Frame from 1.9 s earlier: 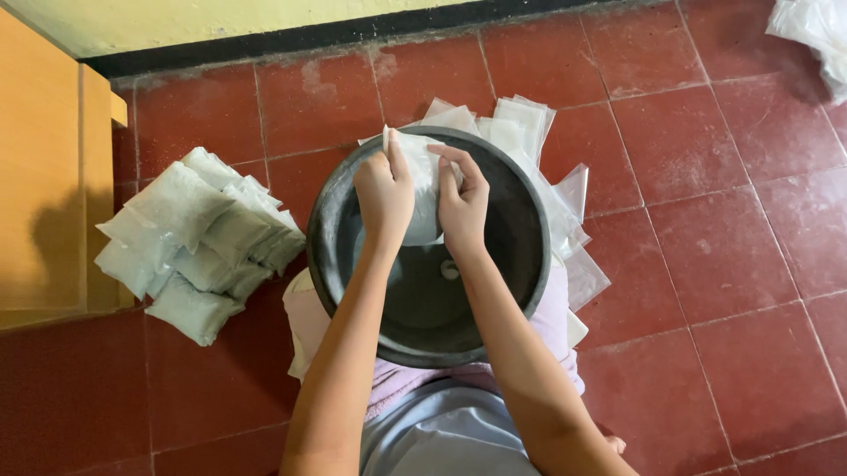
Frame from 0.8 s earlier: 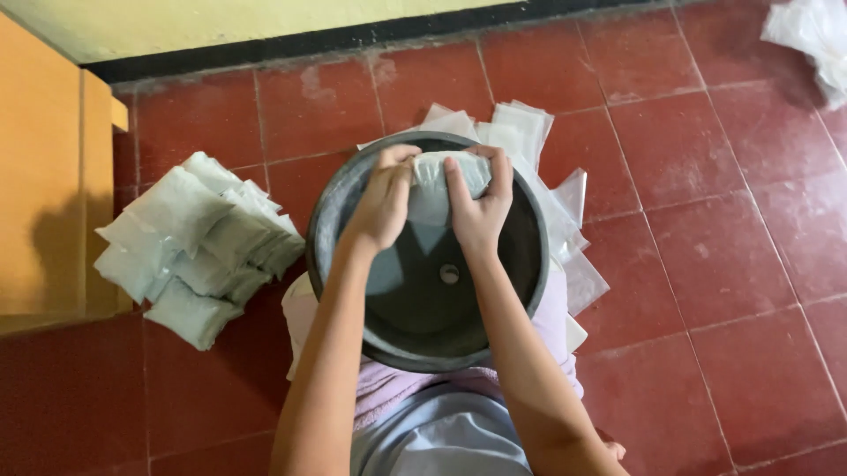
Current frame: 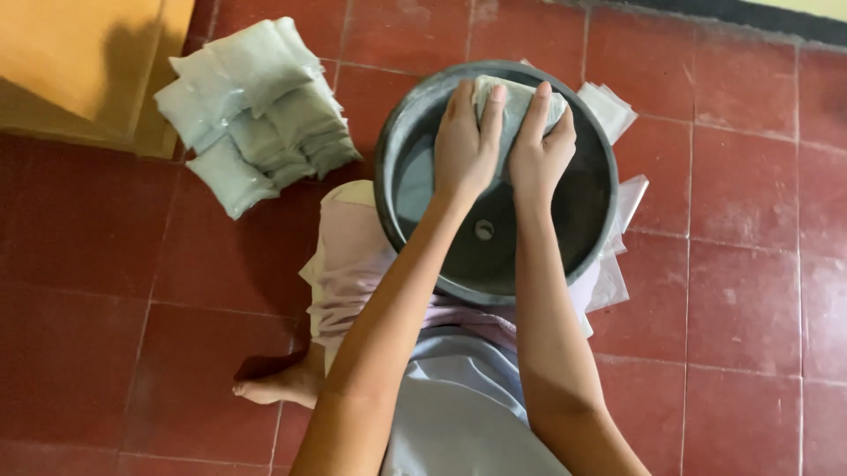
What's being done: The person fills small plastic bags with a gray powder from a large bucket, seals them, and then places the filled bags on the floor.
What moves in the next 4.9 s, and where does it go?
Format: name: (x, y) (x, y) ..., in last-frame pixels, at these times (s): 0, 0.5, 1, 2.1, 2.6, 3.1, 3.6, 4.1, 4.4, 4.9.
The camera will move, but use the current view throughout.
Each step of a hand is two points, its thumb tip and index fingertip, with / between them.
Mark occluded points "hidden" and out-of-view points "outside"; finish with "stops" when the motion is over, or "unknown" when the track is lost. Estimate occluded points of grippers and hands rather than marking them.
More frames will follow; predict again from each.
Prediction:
powder-filled plastic bag: (512, 116) (372, 95) (236, 28) (259, 49) stops
clear plastic bag: hidden hidden hidden hidden (630, 152) (597, 178) (605, 176) (655, 174) (720, 143) (565, 168)
left hand: (491, 89)/(485, 104) (331, 66)/(331, 69) (197, 3)/(194, 18) outside (648, 98)/(652, 93) (601, 153)/(594, 158) (605, 154)/(605, 129) (679, 140)/(670, 140) (694, 96)/(670, 103) (575, 174)/(569, 150)
right hand: (543, 88)/(525, 109) (372, 58)/(393, 52) outside outside (652, 96)/(646, 101) (579, 209)/(604, 198) (608, 196)/(604, 196) (669, 191)/(678, 182) (752, 153)/(747, 134) (574, 156)/(569, 153)

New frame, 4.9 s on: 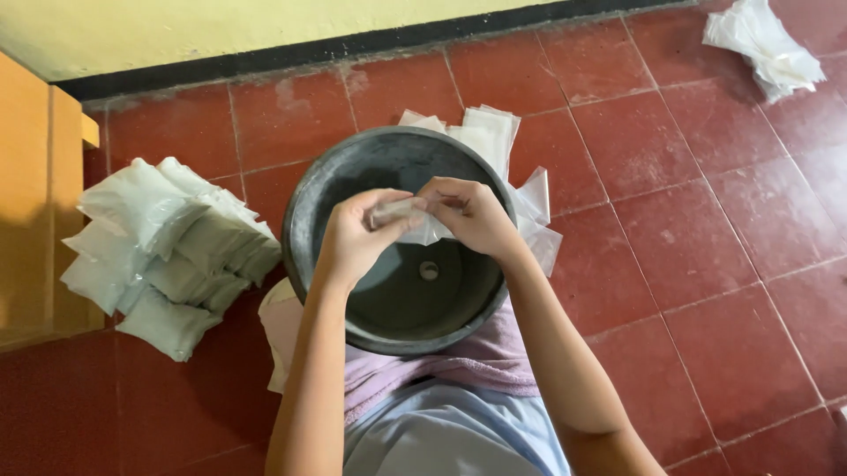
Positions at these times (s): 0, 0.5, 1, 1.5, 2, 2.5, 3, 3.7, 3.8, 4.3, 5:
clear plastic bag: (414, 219) (405, 228) (400, 224) (397, 212) (388, 202) (393, 210) (381, 207) (385, 206) (389, 205) (384, 219) (382, 236)
left hand: (427, 220)/(417, 200) (386, 238)/(383, 240) (374, 245)/(366, 251) (372, 222)/(373, 213) (371, 200)/(372, 198) (386, 214)/(374, 206) (360, 196)/(363, 203) (369, 206)/(364, 201) (369, 206)/(364, 207) (366, 221)/(365, 203) (379, 237)/(370, 211)
right hand: (422, 204)/(417, 204) (399, 222)/(409, 204) (424, 217)/(423, 211) (413, 213)/(410, 201) (410, 194)/(406, 193) (410, 204)/(409, 196) (400, 197)/(399, 196) (397, 206)/(399, 190) (399, 202)/(404, 187) (403, 212)/(402, 188) (395, 235)/(393, 230)

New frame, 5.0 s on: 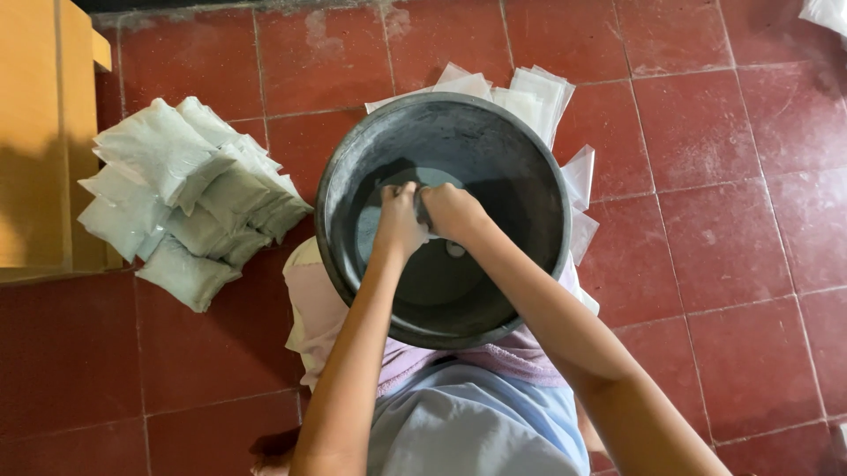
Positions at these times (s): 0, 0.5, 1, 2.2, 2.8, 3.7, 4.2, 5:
clear plastic bag: (421, 218) (419, 196) (414, 189) (416, 191) (418, 198) (421, 210) (421, 203) (409, 194)
small white scoop: (455, 249) (455, 249) (443, 232) (398, 262) (432, 233) (419, 188) (437, 164) hidden
left hand: (419, 220)/(411, 189) (393, 191)/(397, 185) (385, 185)/(388, 177) (390, 184)/(391, 173) (407, 190)/(410, 184) (404, 191)/(408, 188) (394, 190)/(399, 186) (381, 185)/(387, 171)
right hand: (434, 217)/(433, 210) (457, 198)/(460, 198) (444, 219)/(446, 221) (392, 271)/(391, 268) (439, 229)/(431, 218) (440, 188)/(428, 182) (450, 165)/(446, 150) (410, 250)/(394, 240)

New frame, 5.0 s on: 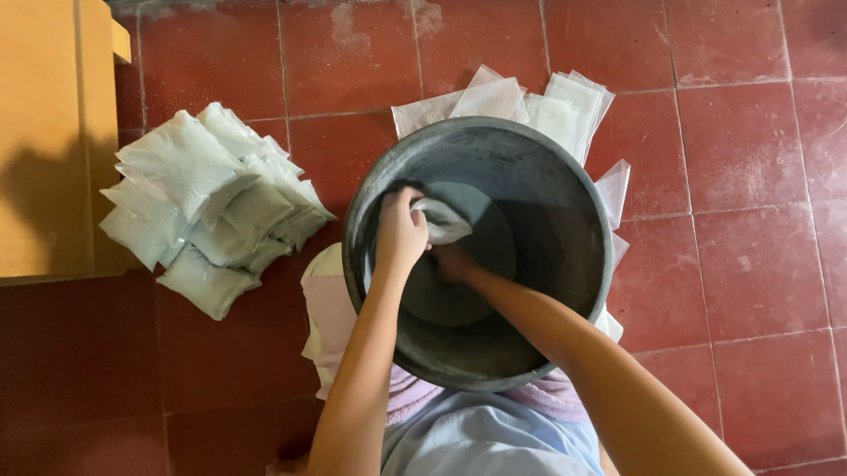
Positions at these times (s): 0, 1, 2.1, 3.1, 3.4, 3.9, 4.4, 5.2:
clear plastic bag: (443, 221) (457, 225) (464, 229) (449, 213) (453, 216) (458, 223) (459, 235) (459, 233)
small white scoop: hidden (473, 263) (466, 197) hidden hidden (470, 279) (478, 214) (461, 214)
left hand: (414, 211)/(422, 195) (440, 236)/(455, 210) (445, 235)/(456, 211) (430, 228)/(446, 198) (436, 232)/(449, 199) (441, 240)/(457, 205) (448, 244)/(453, 210) (449, 243)/(458, 207)
right hand: (434, 265)/(418, 253) (482, 261)/(465, 249) (482, 203)/(473, 200) (436, 261)/(434, 253) (435, 294)/(426, 289) (475, 276)/(457, 265) (493, 215)/(475, 190) (480, 216)/(460, 209)

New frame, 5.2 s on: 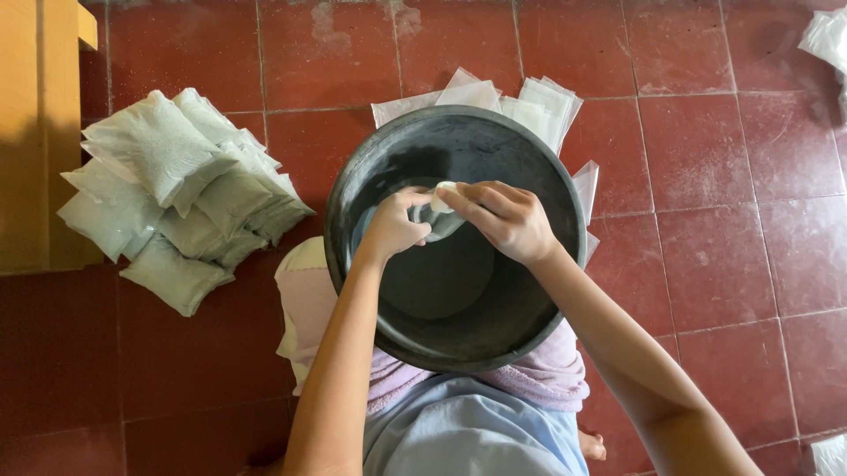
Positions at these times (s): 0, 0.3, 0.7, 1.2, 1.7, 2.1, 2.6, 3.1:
clear plastic bag: (439, 221) (433, 211) (428, 203) (430, 204) (434, 207) (434, 211) (439, 223) (441, 222)
small white scoop: (443, 197) (455, 164) (446, 212) (437, 265) (429, 310) (457, 247) (449, 196) (442, 200)
left hand: (430, 230)/(439, 197) (421, 227)/(432, 195) (415, 221)/(425, 189) (413, 220)/(424, 188) (422, 227)/(432, 192) (421, 229)/(434, 195) (426, 230)/(431, 197) (434, 231)/(434, 197)
right hand: (461, 199)/(442, 192) (467, 172)/(459, 158) (453, 207)/(454, 211) (411, 266)/(408, 262) (429, 296)/(418, 294) (464, 241)/(446, 230) (464, 195)/(444, 172) (459, 200)/(449, 188)

